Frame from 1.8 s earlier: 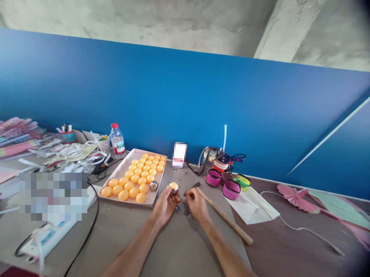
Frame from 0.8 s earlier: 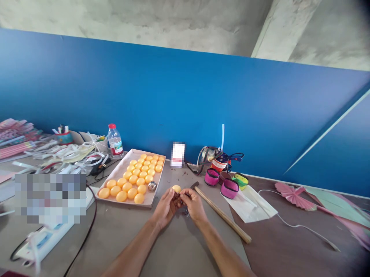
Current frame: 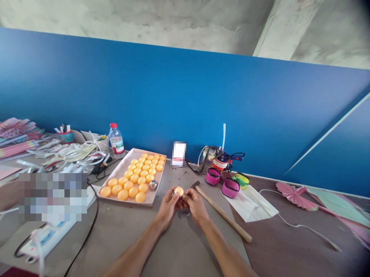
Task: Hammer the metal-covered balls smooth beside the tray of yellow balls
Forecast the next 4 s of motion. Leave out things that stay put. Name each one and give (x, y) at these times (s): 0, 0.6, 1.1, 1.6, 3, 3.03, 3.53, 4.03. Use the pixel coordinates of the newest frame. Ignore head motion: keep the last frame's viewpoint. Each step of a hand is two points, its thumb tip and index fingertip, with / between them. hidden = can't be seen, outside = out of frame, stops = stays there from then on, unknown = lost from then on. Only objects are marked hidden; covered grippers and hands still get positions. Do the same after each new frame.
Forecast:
yellow ball partly covered with metal studs: (179, 192) (173, 188) (173, 188) (173, 188) (167, 191) stops
hammer with wooden handle: (221, 212) (221, 212) (221, 212) (221, 212) (202, 206) (203, 206) (201, 203) (207, 219)
left hand: (179, 193)/(180, 189) (169, 184)/(175, 190) (169, 185)/(175, 190) (169, 185)/(175, 190) (163, 183)/(168, 187) stops
right hand: (182, 195)/(185, 197) (184, 200)/(179, 196) (182, 199)/(178, 199) (182, 200)/(179, 201) (187, 198)/(181, 194) (187, 197)/(181, 193) (186, 195)/(180, 193) (192, 189)/(190, 196)

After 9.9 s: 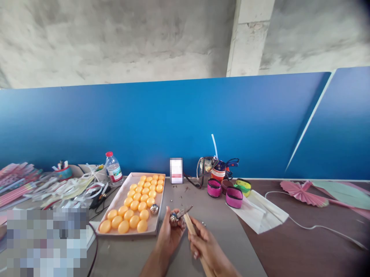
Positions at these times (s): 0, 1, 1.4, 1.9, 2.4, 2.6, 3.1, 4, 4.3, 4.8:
hammer with wooden handle: (200, 254) (200, 254) (205, 251) (201, 255) (208, 247) (203, 252) (215, 242) (227, 245) (227, 246) (226, 249)
right hand: (192, 230)/(188, 214) (192, 232)/(187, 216) (192, 230)/(188, 214) (191, 231)/(187, 215) (195, 227)/(191, 212) (193, 230)/(188, 215) (202, 219)/(199, 204) (217, 221)/(211, 207) (217, 223)/(211, 209) (213, 223)/(209, 213)

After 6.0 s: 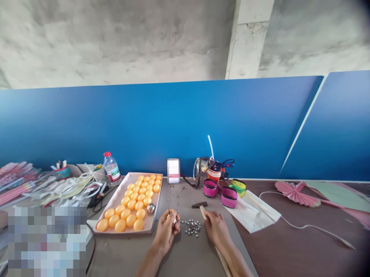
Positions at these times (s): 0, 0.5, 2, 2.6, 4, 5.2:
yellow ball partly covered with metal studs: (173, 219) (173, 219) (176, 212) (169, 209) (176, 210) (179, 212)
left hand: (177, 211)/(175, 217) (175, 210)/(173, 216) (176, 212)/(175, 204) (163, 205)/(170, 205) (173, 211)/(175, 202) (176, 210)/(180, 214)
right hand: (208, 220)/(203, 214) (209, 220)/(203, 216) (207, 217)/(202, 208) (187, 223)/(184, 222) (189, 212)/(187, 214) (185, 216)/(185, 218)

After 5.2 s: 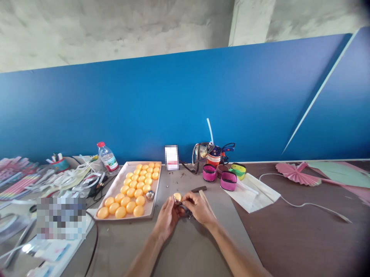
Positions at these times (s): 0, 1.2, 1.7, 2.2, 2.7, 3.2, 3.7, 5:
left hand: (174, 197)/(179, 200) (175, 200)/(179, 201) (172, 196)/(179, 199) (166, 195)/(173, 196) stops
right hand: (184, 202)/(183, 203) (183, 202)/(184, 204) (185, 200)/(183, 199) (186, 211)/(184, 211) (181, 215)/(179, 211) (180, 216)/(179, 212) (183, 218)/(181, 214) (183, 216)/(183, 218)

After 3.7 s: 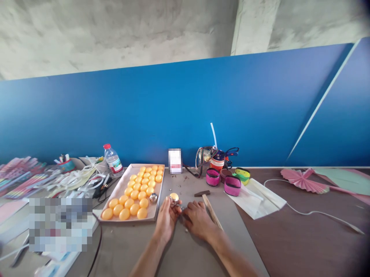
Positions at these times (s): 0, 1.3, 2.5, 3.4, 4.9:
yellow ball partly covered with metal studs: (174, 199) (174, 199) (175, 199) (182, 202) (181, 205)
left hand: (170, 197)/(175, 200) (170, 197)/(176, 199) (171, 197)/(177, 199) (179, 202)/(181, 199) (180, 203)/(184, 202)
right hand: (186, 222)/(185, 218) (187, 220)/(186, 222) (192, 204)/(188, 206) (189, 203)/(187, 204) (189, 207)/(188, 209)

